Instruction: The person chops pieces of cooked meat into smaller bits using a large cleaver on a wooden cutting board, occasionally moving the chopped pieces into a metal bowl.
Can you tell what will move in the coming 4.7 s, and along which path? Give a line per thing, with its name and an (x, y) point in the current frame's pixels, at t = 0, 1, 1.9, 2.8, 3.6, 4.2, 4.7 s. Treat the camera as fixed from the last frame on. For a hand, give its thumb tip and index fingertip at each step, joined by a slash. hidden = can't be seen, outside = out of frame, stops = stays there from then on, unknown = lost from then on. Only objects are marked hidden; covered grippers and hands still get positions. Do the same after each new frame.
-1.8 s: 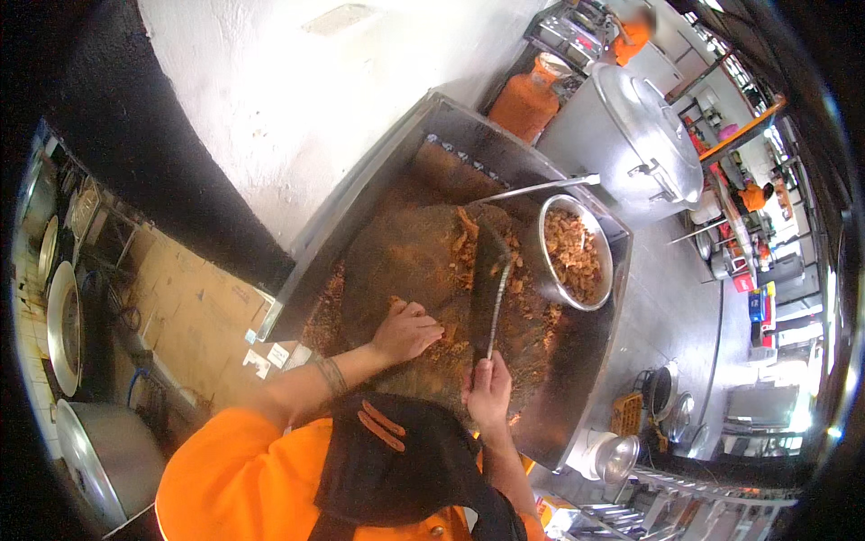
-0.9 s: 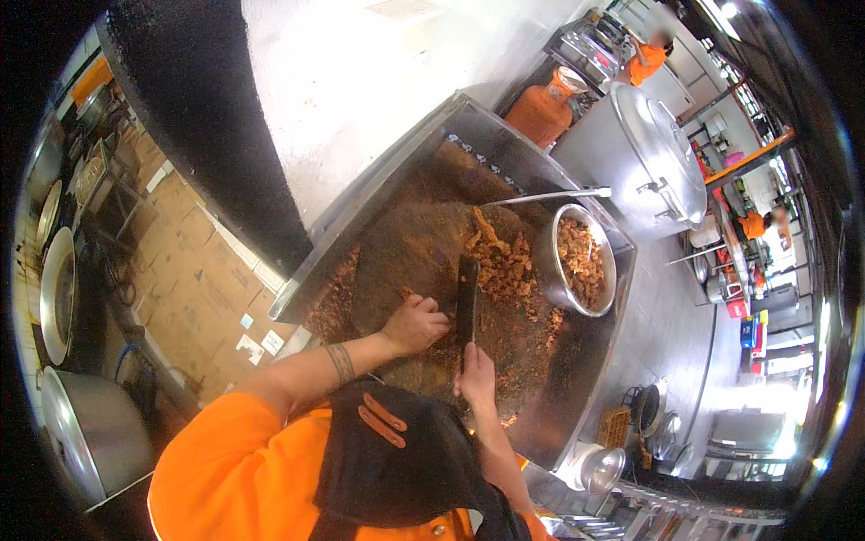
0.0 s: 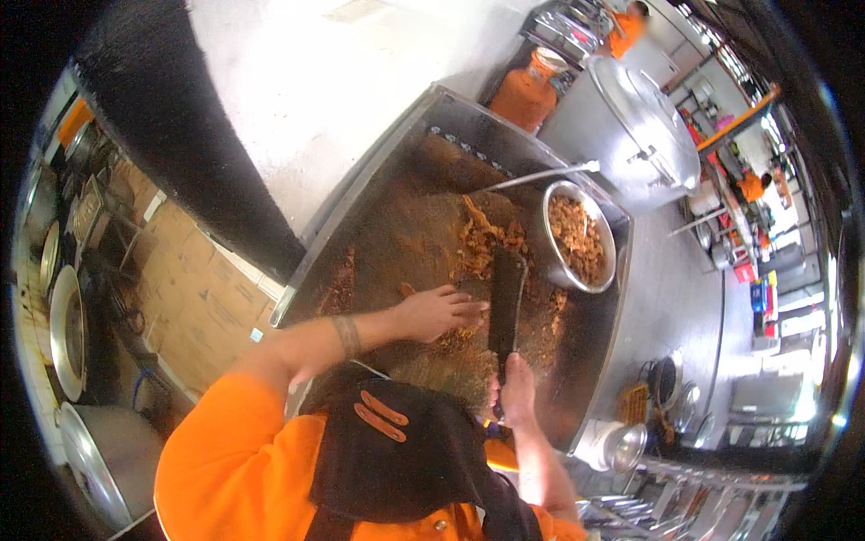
large metal cleaver: (506, 314) (471, 302) (465, 292) (456, 298) (456, 290) (479, 284) (454, 301)
left hand: (444, 329)/(476, 323) (444, 332)/(449, 313) (442, 329)/(440, 320) (440, 328)/(437, 324) (416, 319)/(422, 303) (439, 337)/(440, 315) (438, 334)/(435, 324)
right hand: (514, 354)/(497, 370) (480, 336)/(472, 353) (472, 330)/(461, 347) (471, 332)/(461, 354) (462, 327)/(452, 343) (483, 333)/(476, 351) (465, 339)/(460, 358)

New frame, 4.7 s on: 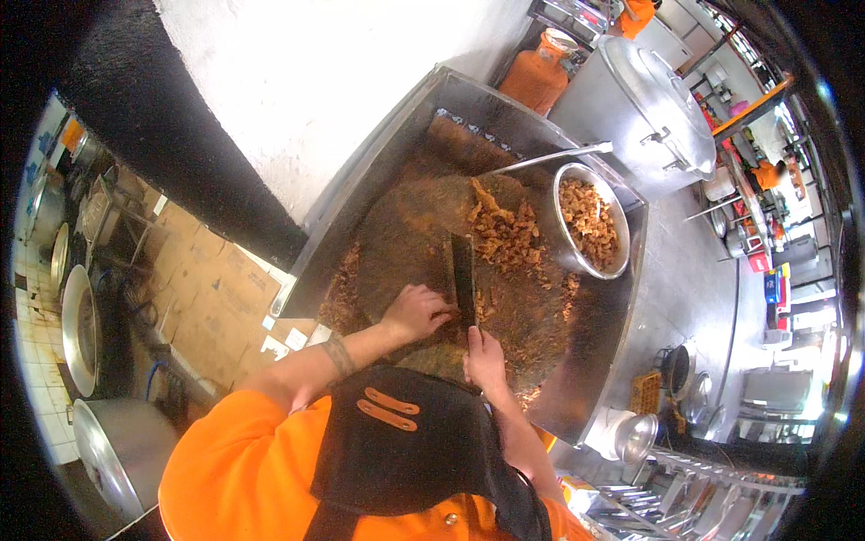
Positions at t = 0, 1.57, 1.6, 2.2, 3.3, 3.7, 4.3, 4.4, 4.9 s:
large metal cleaver: (464, 287) (483, 279) (485, 275) (462, 277) (464, 279) (459, 276) (451, 283) (447, 283) (509, 311)
left hand: (448, 321)/(444, 310) (453, 319)/(454, 302) (451, 318)/(452, 300) (444, 315)/(445, 305) (436, 322)/(436, 309) (441, 317)/(441, 308) (434, 318)/(431, 315) (434, 319)/(429, 315) (438, 345)/(453, 323)
right hand: (474, 326)/(469, 345) (489, 320)/(481, 340) (491, 321)/(482, 341) (476, 316)/(470, 336) (477, 318)/(470, 340) (472, 317)/(467, 336) (465, 319)/(461, 340) (462, 320)/(459, 340) (513, 351)/(496, 373)

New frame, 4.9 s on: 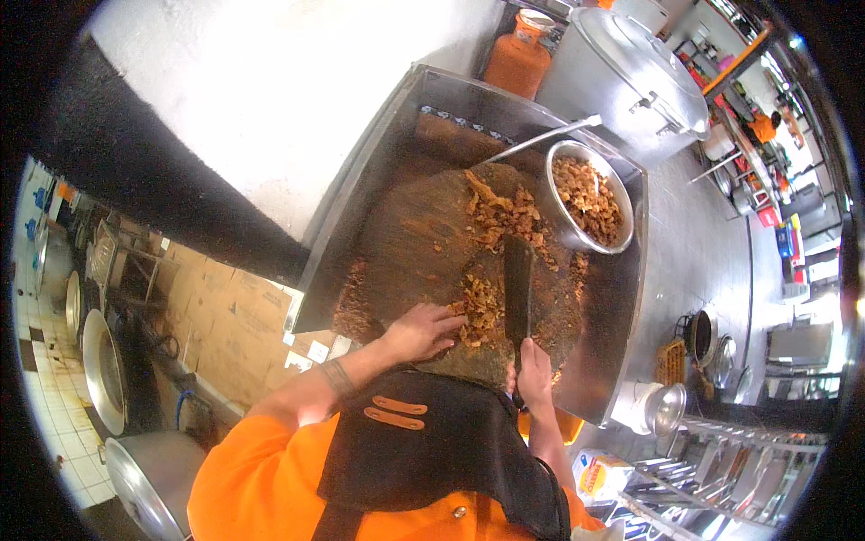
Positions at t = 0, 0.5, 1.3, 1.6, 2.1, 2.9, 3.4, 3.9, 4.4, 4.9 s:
large metal cleaver: (518, 298) (516, 319) (487, 278) (462, 278) (464, 274) (516, 317) (473, 297) (540, 344) stops
strip of cooked meat: (466, 311) (480, 302) (459, 303) (458, 313) (451, 308) (476, 308) (464, 319) (489, 303) (472, 332) (602, 175)
left hand: (452, 340)/(464, 316) (483, 340)/(496, 317) (445, 313)/(452, 294) (446, 312)/(446, 303) (439, 310)/(439, 300) (468, 343)/(459, 282) (459, 342)/(449, 302) (480, 341)/(488, 268) (468, 340)/(477, 328) (609, 184)/(602, 177)
right hand: (527, 337)/(513, 361) (525, 355)/(510, 378) (499, 326)/(491, 345) (479, 316)/(476, 339) (479, 318)/(475, 337) (527, 354)/(511, 378) (493, 335)/(490, 353) (554, 377)/(527, 391) (550, 375)/(520, 389) (544, 370)/(516, 384)

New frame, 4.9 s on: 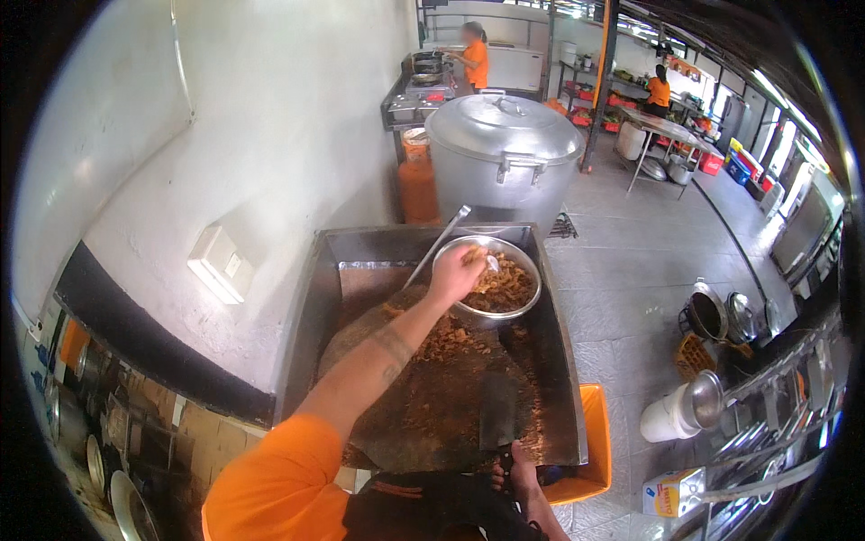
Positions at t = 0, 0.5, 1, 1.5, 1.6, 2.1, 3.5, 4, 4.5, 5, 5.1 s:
large metal cleaver: (499, 417) (492, 414) (497, 416) (502, 414) (497, 413) (422, 395) (413, 377) (403, 370) (414, 384) (427, 366) (427, 370)
long golden piece of cooked meat: (400, 316) (400, 316) (400, 317) (412, 393) (411, 401) (383, 401) (402, 405) (407, 411) (400, 414) (413, 410) (415, 412)
left hand: (481, 259)/(477, 256) (503, 258)/(486, 245) (398, 317)/(404, 305) (420, 400)/(416, 391) (418, 408)/(413, 398) (391, 412)/(382, 391) (407, 419)/(401, 405) (410, 417)/(400, 409) (401, 417)/(396, 400) (421, 415)/(410, 402) (420, 418)/(410, 406)
right hand: (517, 438)/(498, 461) (513, 439)/(495, 460) (519, 436)/(500, 459) (517, 438)/(501, 460) (511, 435)/(496, 458) (435, 415)/(444, 426) (435, 409)/(441, 428) (424, 410)/(432, 427) (439, 409)/(439, 429) (449, 404)/(451, 424) (447, 407)/(451, 425)

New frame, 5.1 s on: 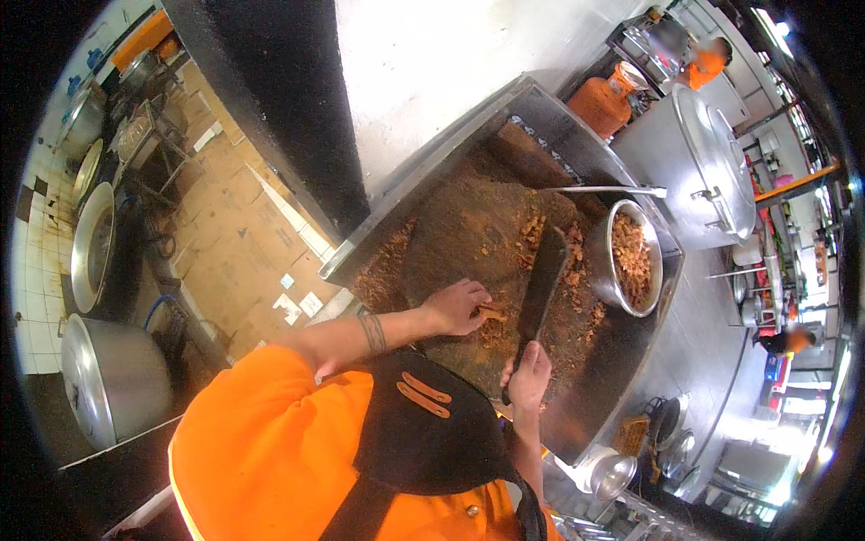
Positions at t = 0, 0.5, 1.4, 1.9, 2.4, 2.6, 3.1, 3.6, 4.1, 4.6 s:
large metal cleaver: (539, 291) (499, 294) (501, 287) (505, 284) (512, 278) (491, 287) (499, 279) (493, 281) (512, 294) (551, 361)
long golden piece of cooked meat: (492, 314) (482, 311) (481, 316) (481, 316) (481, 316) (476, 316) (473, 312) (472, 313) (484, 311) (507, 327)
left hand: (487, 320)/(485, 301) (478, 316)/(485, 306) (473, 314)/(472, 307) (469, 317)/(470, 310) (470, 315)/(469, 309) (471, 316)/(469, 309) (461, 316)/(459, 305) (461, 311)/(462, 301) (469, 314)/(477, 288) (502, 351)/(521, 287)
right hand: (530, 338)/(514, 352) (498, 339)/(498, 335) (504, 327)/(490, 340) (510, 327)/(495, 347) (508, 329)/(492, 344) (500, 324)/(488, 343) (503, 320)/(489, 342) (501, 323)/(490, 342) (516, 330)/(502, 347) (548, 395)/(520, 403)

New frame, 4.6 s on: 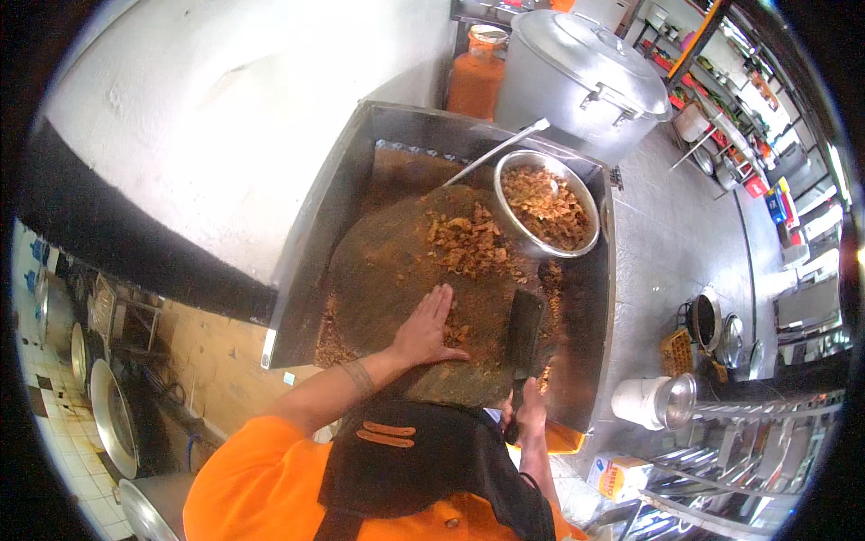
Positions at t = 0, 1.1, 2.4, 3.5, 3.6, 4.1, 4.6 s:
large metal cleaver: (522, 341) (523, 341) (440, 300) (439, 303) (440, 304) (437, 309) (434, 302)
left hand: (466, 356)/(450, 291) (535, 162)/(526, 148) (430, 334)/(429, 324) stops
right hand: (535, 375)/(512, 394) (529, 369)/(508, 386) (460, 333)/(461, 353) stops

